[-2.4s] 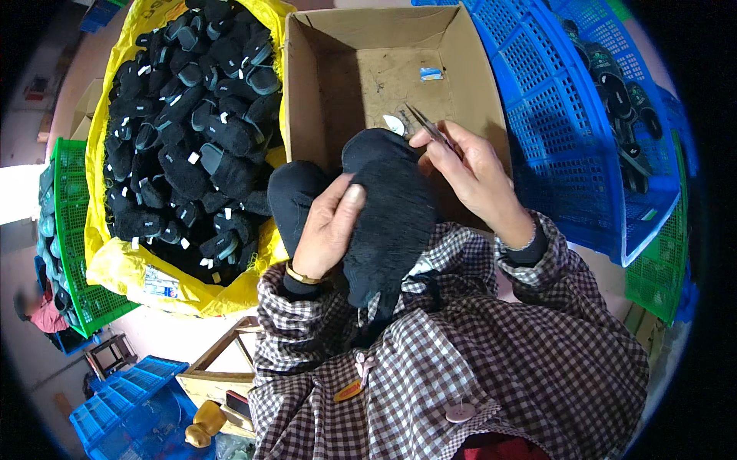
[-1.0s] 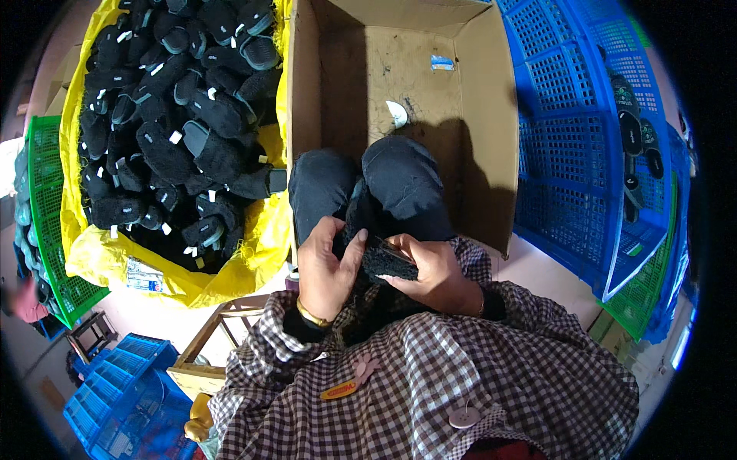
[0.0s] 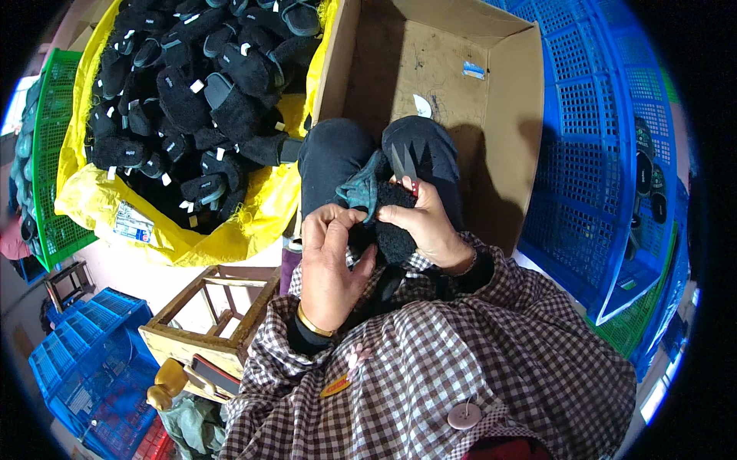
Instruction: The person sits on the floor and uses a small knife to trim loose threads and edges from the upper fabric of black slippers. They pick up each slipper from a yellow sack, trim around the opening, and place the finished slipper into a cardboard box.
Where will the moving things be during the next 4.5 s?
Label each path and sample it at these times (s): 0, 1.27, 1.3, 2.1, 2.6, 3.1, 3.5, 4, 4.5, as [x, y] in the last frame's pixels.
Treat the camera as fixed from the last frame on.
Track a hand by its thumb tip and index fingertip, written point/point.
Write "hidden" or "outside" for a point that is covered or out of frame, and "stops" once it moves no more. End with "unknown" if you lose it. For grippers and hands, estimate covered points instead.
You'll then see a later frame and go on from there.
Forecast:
red-handled thread snips: [407, 175] [445, 199] [443, 199] [390, 168] [402, 141] [349, 171] [385, 198] [430, 162] [420, 190]
green plaid slipper with black fleece lining: [378, 213] [404, 209] [404, 209] [373, 209] [370, 189] [327, 205] [351, 214] [394, 183] [387, 194]
left hand: [366, 250]/[356, 216] [403, 252]/[389, 229] [401, 252]/[385, 229] [383, 246]/[348, 225] [365, 219]/[340, 208] [417, 281]/[418, 289] [351, 244]/[318, 227] [384, 200]/[368, 172] [374, 214]/[358, 190]
right hand: [376, 211]/[380, 189] [419, 237]/[428, 190] [422, 243]/[430, 191] [368, 218]/[364, 192] [367, 188]/[361, 166] [319, 214]/[324, 186] [359, 236]/[375, 197] [404, 188]/[412, 180] [401, 216]/[410, 193]

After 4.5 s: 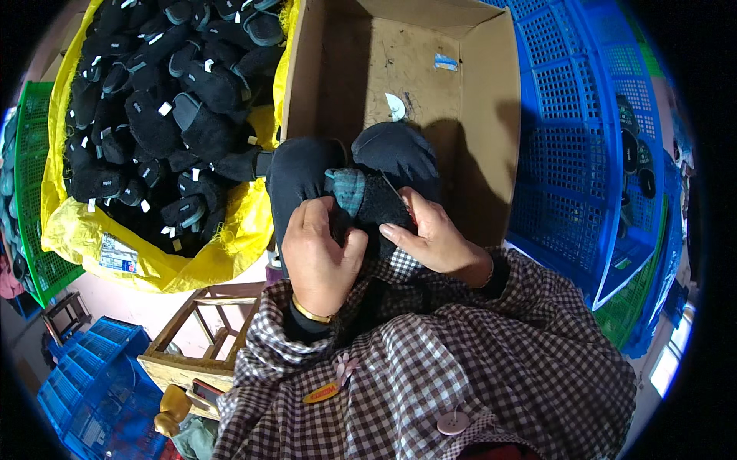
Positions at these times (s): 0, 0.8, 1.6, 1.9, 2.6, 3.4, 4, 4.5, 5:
red-handled thread snips: [398, 198] [345, 178] [362, 199] [344, 193] [397, 225] [395, 213] [417, 168] [377, 235] [452, 167]
green plaid slipper with black fleece lining: [364, 207] [325, 208] [336, 224] [325, 223] [361, 260] [390, 236] [388, 204] [370, 183] [395, 227]
left hand: [351, 230]/[333, 208] [360, 256]/[345, 217] [350, 273]/[326, 255] [354, 267]/[347, 261] [353, 299]/[337, 254] [361, 253]/[372, 222] [356, 207]/[361, 184] [338, 160]/[317, 131] [378, 224]/[381, 204]
right hand: [381, 228]/[388, 202] [341, 223]/[321, 193] [355, 242]/[339, 219] [343, 234]/[323, 209] [391, 261]/[371, 210] [401, 241]/[404, 207] [385, 176]/[411, 163] [368, 237]/[383, 225] [435, 189]/[436, 166]

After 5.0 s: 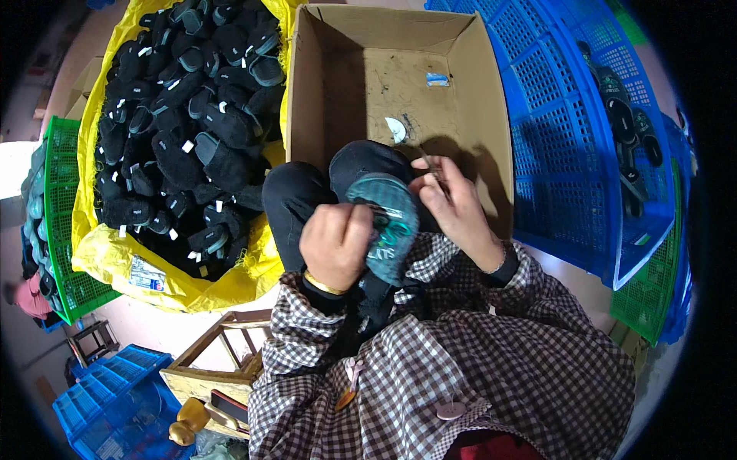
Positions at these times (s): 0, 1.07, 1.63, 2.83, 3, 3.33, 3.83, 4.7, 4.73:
red-handled thread snips: [431, 168] [409, 184] [412, 187] [455, 167] [457, 165] [479, 159] [523, 146] [424, 189] [421, 183]
green plaid slipper with black fleece lining: [383, 228] [383, 240] [385, 248] [379, 227] [379, 228] [393, 225] hidden hidden hidden
green plaid slipper with black fleece lining: [222, 162] [222, 162] [222, 162] [222, 162] [222, 162] [222, 162] [222, 162] [217, 187] [216, 191]
left hand: [368, 227]/[366, 206] [400, 254]/[412, 224] [400, 262]/[415, 231] [335, 272]/[311, 234] [324, 264]/[312, 230] [311, 251]/[305, 220] [249, 221]/[249, 215] [210, 196]/[209, 213] [209, 205]/[207, 221]
right hand: [416, 188]/[418, 170] [413, 192]/[408, 203] [410, 193]/[407, 209] [449, 171]/[430, 180] [454, 172]/[438, 186] [482, 181]/[476, 174] [526, 150]/[506, 157] [403, 189]/[397, 192] [399, 190]/[392, 188]

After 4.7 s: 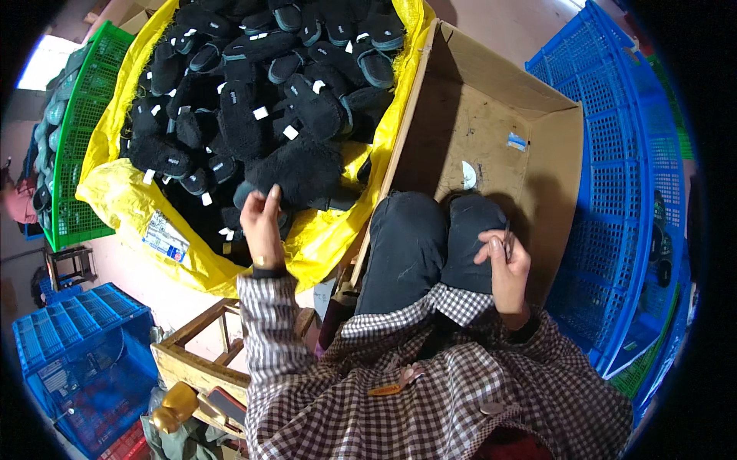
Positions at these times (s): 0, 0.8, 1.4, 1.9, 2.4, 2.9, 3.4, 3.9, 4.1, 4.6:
red-handled thread snips: [507, 243] [494, 282] [492, 281] [486, 285] [494, 273] [485, 276] [490, 274] [511, 229] [524, 236] [534, 217]
green plaid slipper with black fleece lining: [293, 176] [485, 303] [477, 307] [483, 309] [480, 306] [482, 306] [462, 296] [437, 273] [424, 266] [466, 274]
left hand: [277, 187]/[269, 204] [462, 314]/[469, 290] [449, 278]/[447, 272] [460, 288]/[473, 281] [462, 271]/[460, 271] [463, 267]/[468, 264] [454, 235]/[453, 243] [413, 242]/[425, 242] [405, 250]/[431, 253] [441, 233]/[450, 236]
right hand: [488, 242]/[480, 237] [475, 311]/[473, 281] [473, 311]/[473, 279] [470, 314]/[470, 282] [494, 285]/[499, 272] [484, 287]/[503, 280] [474, 297]/[477, 272] [515, 234]/[496, 239] [503, 251]/[502, 240] [528, 225]/[517, 227]

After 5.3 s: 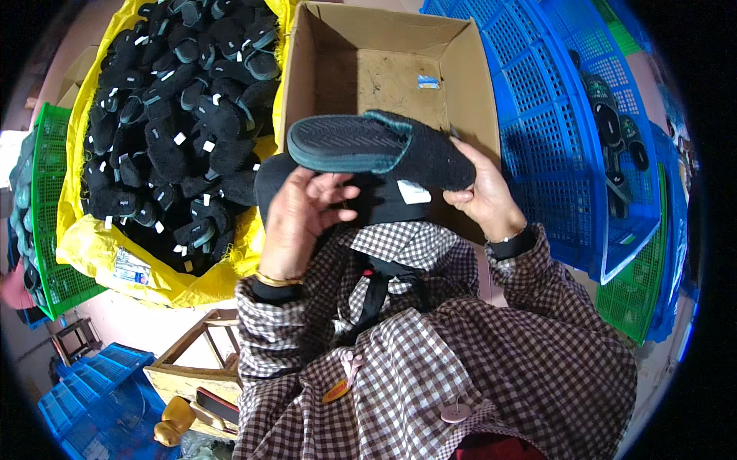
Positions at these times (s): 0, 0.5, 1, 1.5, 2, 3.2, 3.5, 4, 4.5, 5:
red-handled thread snips: [457, 139] [476, 149] [496, 161] [445, 193] [403, 237] [360, 190] [372, 182] [384, 186] [380, 198] [350, 181]
green plaid slipper with black fleece lining: [386, 149] [409, 143] [409, 161] [399, 192] [364, 213] [342, 226] [347, 222] [360, 213] [356, 219] [341, 216]
left hand: [290, 175]/[327, 156] [306, 186]/[321, 209] [349, 194]/[347, 178] [371, 186]/[373, 193] [354, 193]/[346, 204] [339, 270]/[320, 235] [353, 270]/[329, 232] [368, 262]/[350, 232] [364, 261]/[333, 242] [361, 250]/[331, 241]
right hand: [454, 141]/[446, 146] [468, 160]/[454, 161] [464, 174]/[467, 160] [414, 223]/[434, 181] [395, 258]/[390, 211] [340, 226]/[335, 209] [346, 220]/[347, 200] [367, 222]/[372, 190] [378, 256]/[359, 213] [347, 243]/[337, 206]

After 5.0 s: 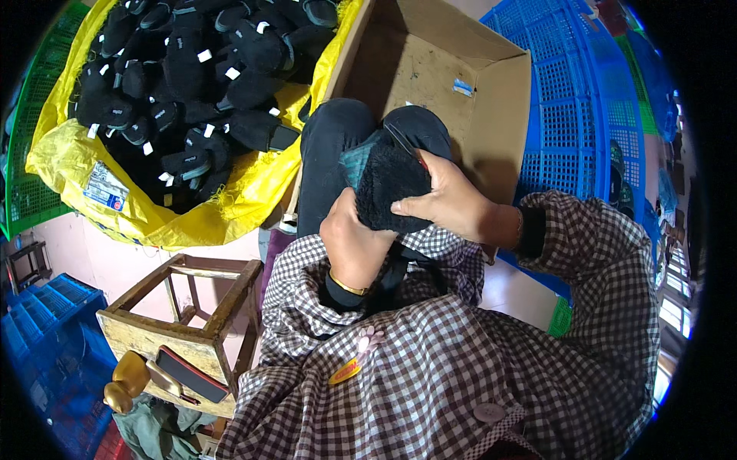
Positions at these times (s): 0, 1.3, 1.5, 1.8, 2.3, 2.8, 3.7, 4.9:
red-handled thread snips: [411, 149] [387, 162] [383, 168] [383, 182] [436, 177] [445, 154] [373, 139] [402, 175]
green plaid slipper with black fleece lining: [386, 182] [359, 189] [355, 182] [352, 190] [403, 167] [411, 164] [366, 161] [370, 176]
left hand: [391, 222]/[366, 204] [374, 235]/[353, 239] [376, 239]/[366, 246] [355, 235]/[328, 229] [390, 192]/[366, 171] [407, 170]/[382, 148] [391, 193]/[376, 161] [403, 216]/[383, 210]
right hand: [392, 210]/[385, 170] [361, 206]/[362, 169] [350, 210]/[354, 173] [351, 224]/[356, 178] [408, 192]/[429, 168] [427, 164]/[440, 165] [372, 171]/[368, 149] [388, 217]/[367, 193]

